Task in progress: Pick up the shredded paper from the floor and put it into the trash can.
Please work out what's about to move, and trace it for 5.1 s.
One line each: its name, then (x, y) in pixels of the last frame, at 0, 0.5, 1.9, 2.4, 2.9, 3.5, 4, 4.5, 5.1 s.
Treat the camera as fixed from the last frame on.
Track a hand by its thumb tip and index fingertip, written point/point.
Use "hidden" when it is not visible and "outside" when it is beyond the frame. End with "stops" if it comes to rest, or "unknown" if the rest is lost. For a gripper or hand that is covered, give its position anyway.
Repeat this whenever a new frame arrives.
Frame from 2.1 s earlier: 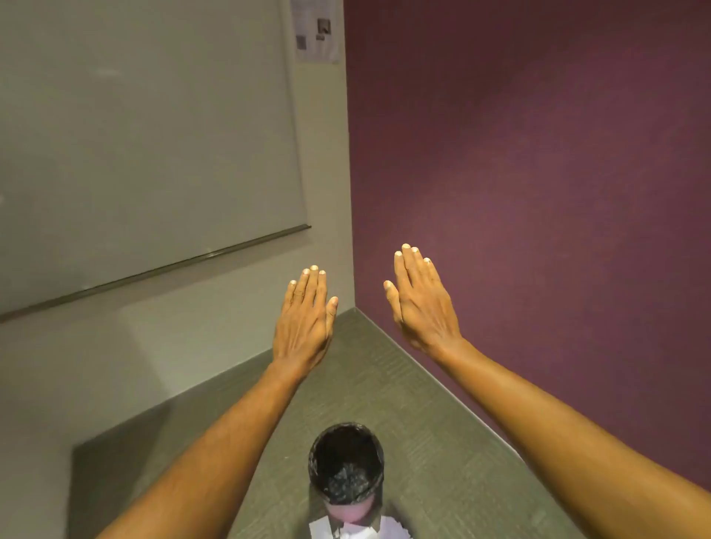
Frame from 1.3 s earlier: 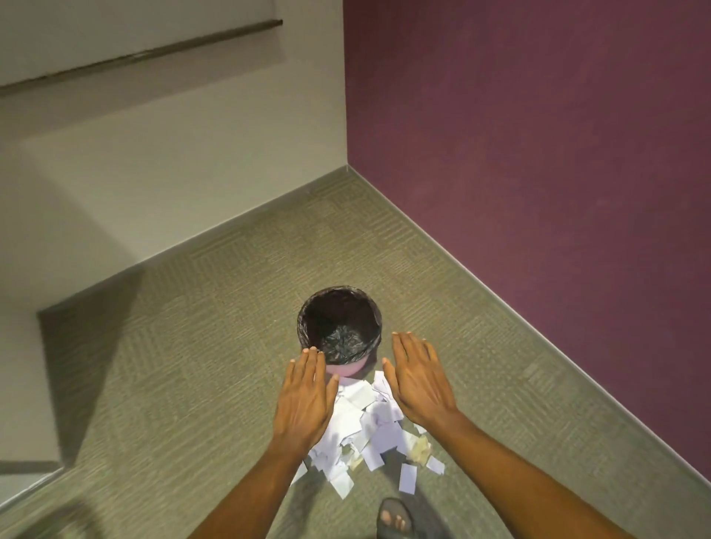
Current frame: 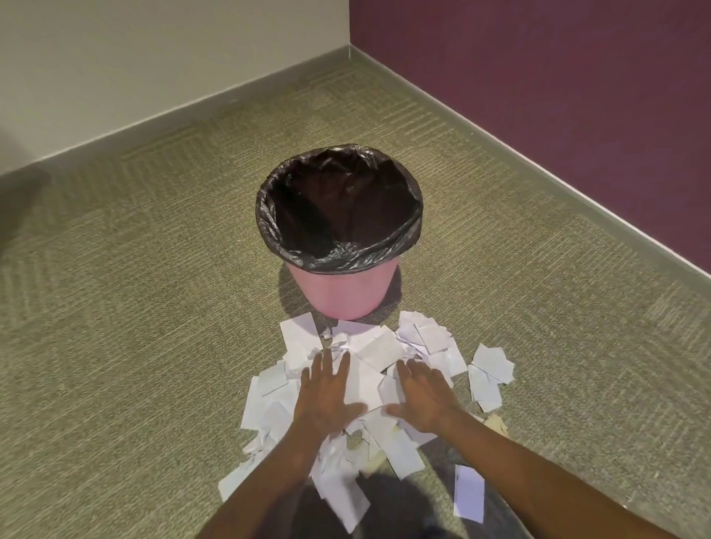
handful of white paper scraps: hidden (352, 387) (307, 204) hidden hidden hidden hidden hidden hidden
handful of white paper scraps: hidden (393, 391) (388, 189) hidden hidden hidden hidden hidden hidden
handful of white paper scraps: hidden hidden hidden hidden hidden (310, 395) (328, 378) (348, 368) (331, 325)
handful of white paper scraps: hidden hidden hidden hidden hidden hidden hidden (382, 370) (420, 294)
left hand: (363, 401)/(344, 351) (356, 393)/(354, 357) (317, 166)/(295, 151) (224, 309)/(231, 332) (323, 396)/(308, 354) (294, 413)/(306, 391) (313, 395)/(319, 377) (331, 368)/(335, 369) (307, 315)/(308, 310)
right hand: (386, 407)/(402, 363) (391, 409)/(397, 385) (399, 184)/(407, 174) (423, 310)/(424, 302) (356, 394)/(348, 343) (363, 392)/(350, 368) (378, 411)/(369, 350) (393, 372)/(374, 363) (421, 300)/(422, 286)

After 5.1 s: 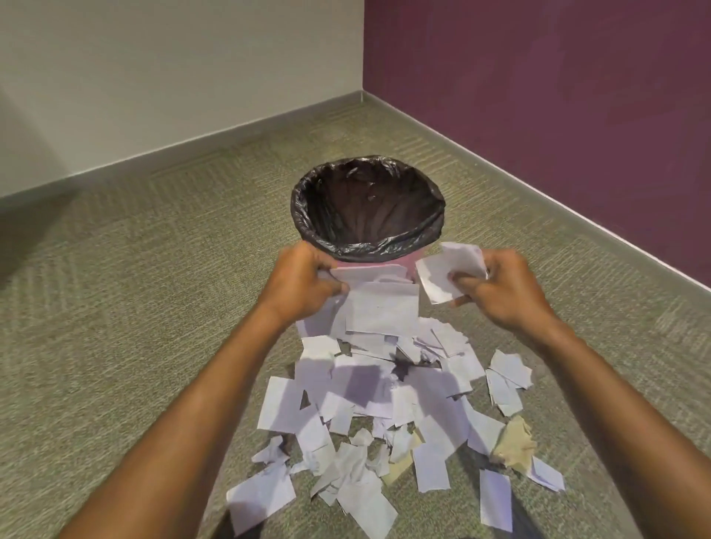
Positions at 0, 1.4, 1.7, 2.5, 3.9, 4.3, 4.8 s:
handful of white paper scraps: hidden (333, 366) (333, 366) (335, 371) (345, 299) (336, 236) (342, 184)
handful of white paper scraps: hidden (433, 340) (433, 340) (416, 357) (422, 297) (446, 218) (417, 147)
left hand: (344, 289)/(345, 285) (246, 292)/(247, 316) (308, 355)/(293, 344) (328, 383)/(324, 359) (326, 298)/(330, 284) (301, 218)/(307, 199) (326, 184)/(329, 169)
right hand: (452, 276)/(451, 265) (463, 291)/(460, 287) (434, 351)/(445, 328) (426, 374)/(423, 364) (435, 302)/(427, 295) (460, 227)/(459, 205) (429, 162)/(432, 148)

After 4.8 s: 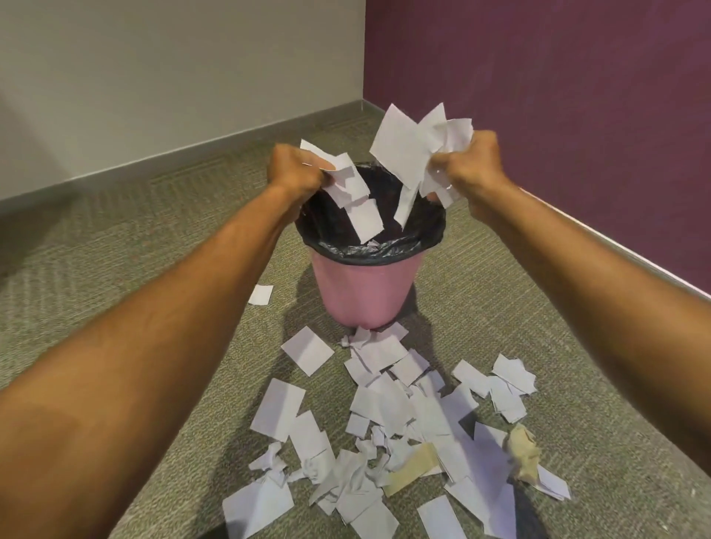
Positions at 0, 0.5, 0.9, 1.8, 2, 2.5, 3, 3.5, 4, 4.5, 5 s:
handful of white paper scraps: (420, 150) (402, 208) hidden hidden hidden hidden hidden hidden hidden hidden hidden
handful of white paper scraps: hidden hidden hidden hidden hidden hidden (393, 383) (407, 398) (398, 415) (383, 363) (340, 181)
handful of white paper scraps: hidden hidden hidden hidden hidden (407, 420) (431, 396) (432, 410) (434, 415) (448, 361) (442, 181)
left hand: (329, 187)/(332, 172) (345, 196)/(347, 173) (281, 271)/(284, 288) (370, 410)/(347, 369) (385, 439)/(360, 374) (356, 418)/(365, 411) (390, 421)/(394, 375) (404, 441)/(415, 395) (382, 419)/(383, 421) (374, 366)/(355, 366) (340, 199)/(331, 185)
right hand: (432, 166)/(435, 152) (413, 191)/(409, 178) (465, 258)/(458, 261) (383, 419)/(379, 364) (402, 441)/(394, 374) (421, 419)/(410, 400) (448, 391)/(435, 369) (422, 445)/(427, 392) (440, 418)/(436, 411) (454, 342)/(451, 338) (451, 178)/(453, 173)

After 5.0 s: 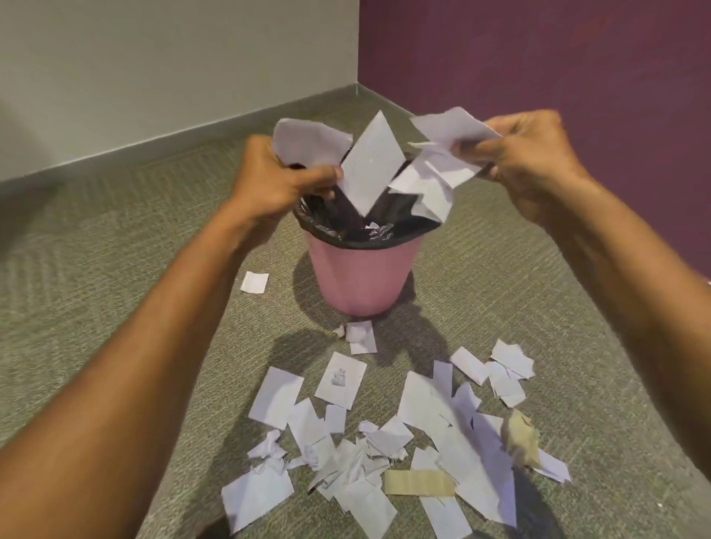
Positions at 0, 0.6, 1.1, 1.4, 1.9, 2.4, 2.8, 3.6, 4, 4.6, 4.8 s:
handful of white paper scraps: (339, 158) (355, 218) hidden hidden hidden hidden hidden hidden hidden hidden hidden
handful of white paper scraps: (444, 159) (384, 183) hidden hidden hidden hidden hidden hidden hidden hidden hidden
handful of white paper scraps: (341, 380) (341, 380) (341, 380) (341, 380) (341, 380) (341, 380) (341, 380) (341, 380) (341, 380) (359, 396) (358, 396)
tan paper strip with white scraps: (419, 482) (419, 482) (419, 482) (419, 482) (419, 482) (419, 482) (419, 482) (419, 482) (419, 482) (415, 511) (414, 521)
left hand: (339, 178)/(329, 163) (337, 195)/(335, 169) (255, 220)/(259, 241) (269, 311)/(264, 311) (282, 306)/(272, 292) (280, 281)/(271, 285) (271, 286)/(266, 288) (358, 405)/(342, 350) (358, 450)/(365, 391) (353, 425)/(370, 404) (345, 419)/(367, 398)
right hand: (454, 154)/(456, 150) (394, 180)/(394, 177) (392, 223)/(386, 224) (374, 346)/(370, 346) (360, 389)/(340, 344) (366, 382)/(342, 346) (376, 382)/(343, 347) (397, 387)/(385, 368) (403, 478)/(394, 396) (412, 466)/(386, 445) (409, 443)/(396, 438)

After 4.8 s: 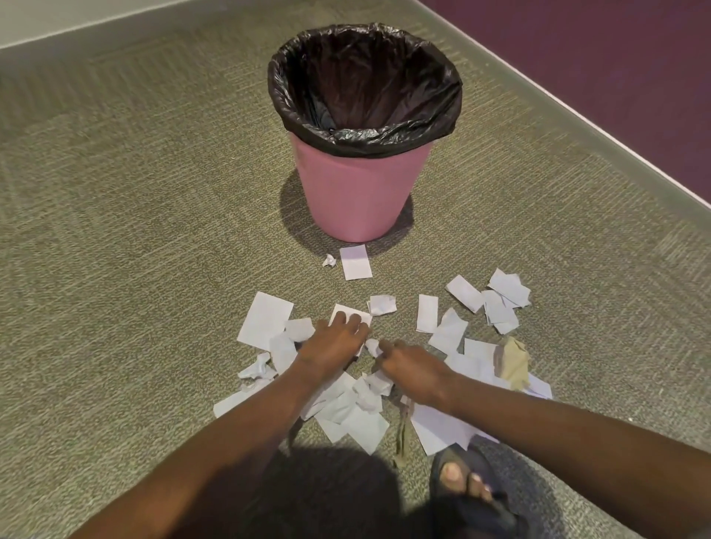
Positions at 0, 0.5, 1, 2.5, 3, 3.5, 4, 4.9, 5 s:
handful of white paper scraps: (350, 322) (360, 278) (338, 53) hidden hidden hidden hidden hidden hidden
handful of white paper scraps: (383, 361) (411, 310) (459, 4) hidden hidden hidden hidden hidden hidden
handful of white paper scraps: hidden hidden (463, 313) (460, 307) (460, 333) (454, 347) (419, 207) hidden hidden
handful of white paper scraps: (505, 299) (505, 299) (505, 299) (498, 296) (497, 290) (479, 311) (468, 234) hidden hidden
left hand: (336, 344)/(359, 324) (339, 290)/(359, 274) (353, 79)/(339, 41) (457, 336)/(476, 295) (453, 342)/(463, 318) (428, 338)/(450, 339) (426, 226)/(428, 204) (257, 199)/(255, 193) (276, 268)/(259, 254)
right hand: (400, 367)/(388, 362) (418, 290)/(410, 290) (455, 26)/(463, 3) (493, 328)/(494, 290) (510, 308)/(500, 297) (489, 323)/(483, 322) (466, 242)/(462, 231) (358, 245)/(356, 246) (352, 280)/(348, 266)

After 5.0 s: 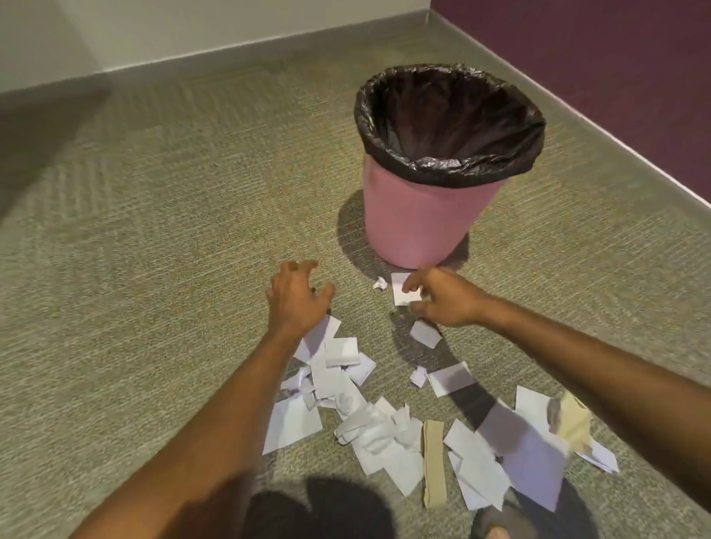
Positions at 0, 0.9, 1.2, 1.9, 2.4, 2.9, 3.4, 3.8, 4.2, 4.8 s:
handful of white paper scraps: (341, 361) (357, 376) (369, 371) (379, 214) (435, 64) hidden hidden hidden hidden hidden
handful of white paper scraps: (404, 289) (425, 335) (427, 339) (435, 240) (474, 106) hidden hidden hidden hidden hidden
handful of white paper scraps: (381, 438) (381, 438) (381, 438) (381, 438) (381, 438) (381, 438) (381, 438) (390, 445) (388, 452) (391, 363)
tan paper strip with white scraps: (434, 463) (434, 463) (434, 463) (434, 463) (434, 463) (434, 463) (434, 463) (434, 463) (438, 492) (481, 403)
left hand: (333, 284)/(317, 268) (350, 373)/(369, 366) (366, 372)/(371, 364) (381, 233)/(379, 222) (420, 113)/(412, 93) (415, 102)/(419, 58) (382, 495)/(413, 409) (377, 451)/(410, 416) (380, 445)/(386, 440) (394, 367)/(393, 352)
right hand: (408, 305)/(404, 291) (419, 363)/(412, 323) (429, 356)/(416, 334) (428, 230)/(422, 214) (473, 83)/(481, 58) (478, 155)/(469, 153) (440, 489)/(422, 404) (421, 475)/(410, 411) (433, 466)/(417, 461) (472, 378)/(474, 382)

